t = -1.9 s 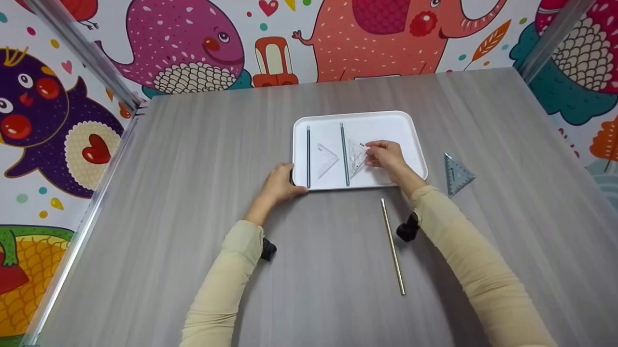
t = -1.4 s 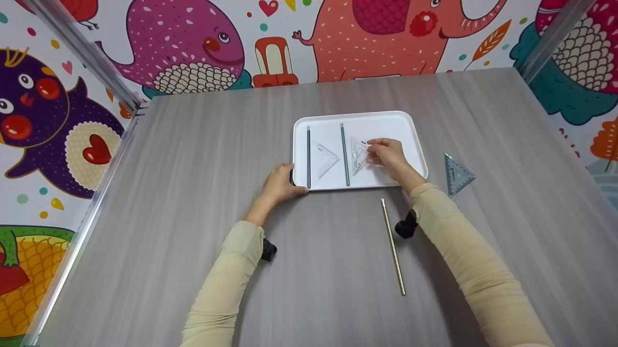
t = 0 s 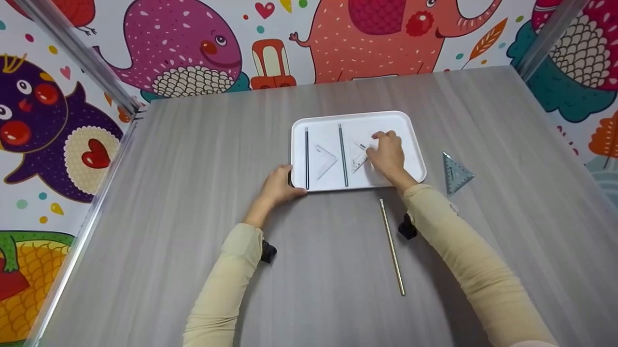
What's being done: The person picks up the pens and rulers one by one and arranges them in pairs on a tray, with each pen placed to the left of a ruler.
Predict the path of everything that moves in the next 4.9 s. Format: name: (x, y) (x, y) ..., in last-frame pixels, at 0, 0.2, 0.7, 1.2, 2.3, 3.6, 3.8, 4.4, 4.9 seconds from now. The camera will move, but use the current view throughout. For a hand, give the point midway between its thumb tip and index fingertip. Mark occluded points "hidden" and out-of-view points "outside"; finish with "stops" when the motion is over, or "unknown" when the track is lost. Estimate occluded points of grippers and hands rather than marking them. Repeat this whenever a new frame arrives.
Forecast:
right hand: (371, 146) (370, 141) (364, 156) (382, 182) (404, 226) (396, 256) (398, 257) (405, 261) (408, 269)

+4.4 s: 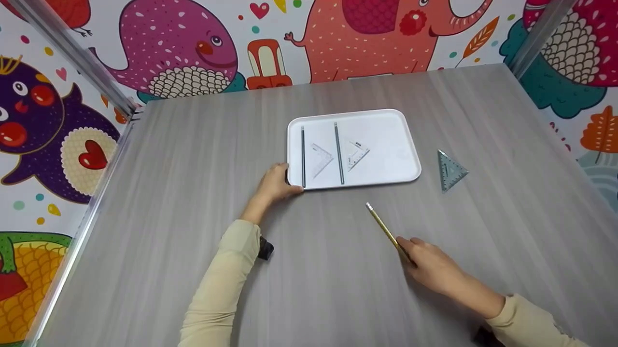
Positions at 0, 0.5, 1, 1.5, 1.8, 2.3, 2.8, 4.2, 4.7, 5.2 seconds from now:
gold pencil: (396, 243) (398, 247) (396, 252) (394, 255) (392, 256) (390, 256) (389, 257) (385, 236) (385, 228) (386, 221)
right hand: (401, 256) (404, 264) (402, 270) (399, 273) (399, 274) (397, 275) (396, 277) (393, 255) (392, 247) (392, 239)

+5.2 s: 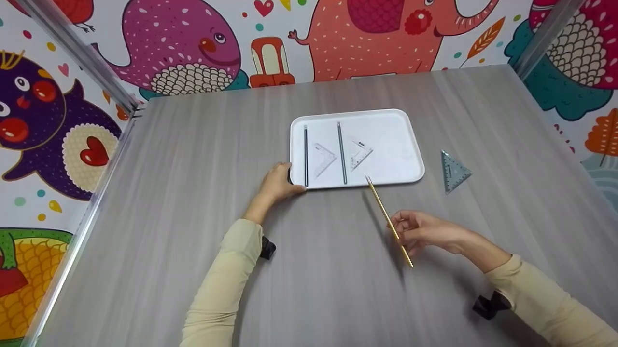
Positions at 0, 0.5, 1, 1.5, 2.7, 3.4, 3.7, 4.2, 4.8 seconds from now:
gold pencil: (389, 222) (390, 214) (390, 211) (392, 208) (395, 186) (394, 174) (396, 170) (394, 165) (388, 160)
right hand: (395, 240) (395, 231) (394, 228) (395, 225) (398, 202) (395, 190) (397, 185) (394, 180) (388, 175)

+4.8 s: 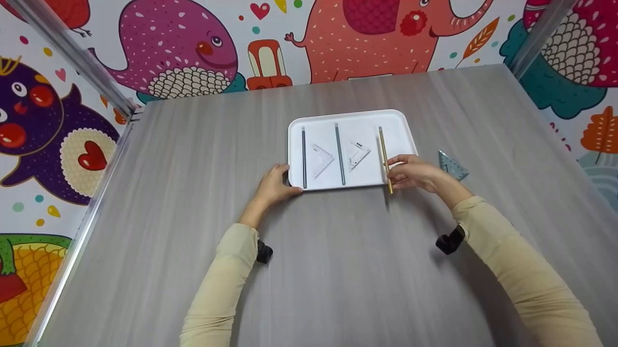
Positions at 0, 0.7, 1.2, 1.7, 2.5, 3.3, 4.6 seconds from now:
gold pencil: (385, 160) (387, 154) (388, 150) (389, 148) (381, 148) stops
right hand: (386, 176) (387, 169) (386, 164) (388, 163) (381, 162) stops

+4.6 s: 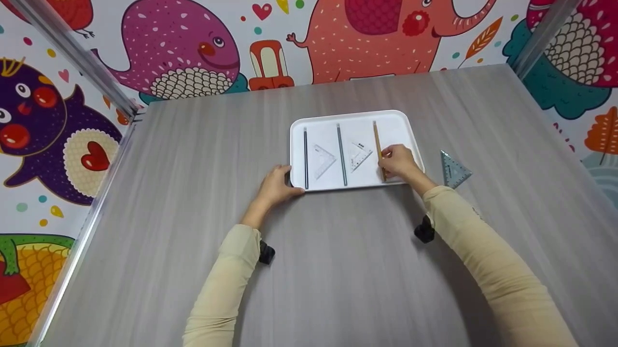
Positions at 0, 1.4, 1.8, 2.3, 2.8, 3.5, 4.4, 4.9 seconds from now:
right hand: (382, 164) (389, 161) (381, 164) (380, 166) (386, 175) (410, 170) (445, 176) (452, 184)

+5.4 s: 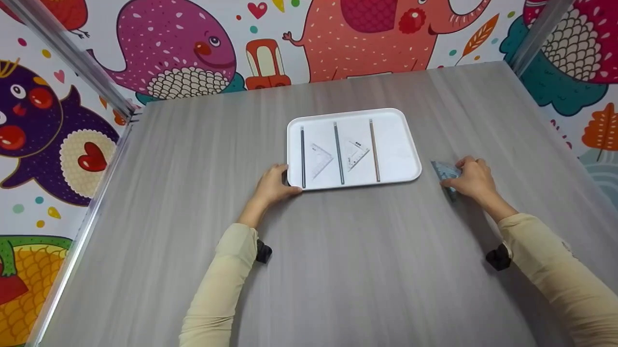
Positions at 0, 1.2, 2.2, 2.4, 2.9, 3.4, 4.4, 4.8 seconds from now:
blue-grey triangle ruler: (448, 175) (431, 174) (422, 170) (419, 169) (416, 169) (413, 166) stops
right hand: (450, 179) (440, 166) (435, 165) (432, 163) (428, 162) (425, 161) stops

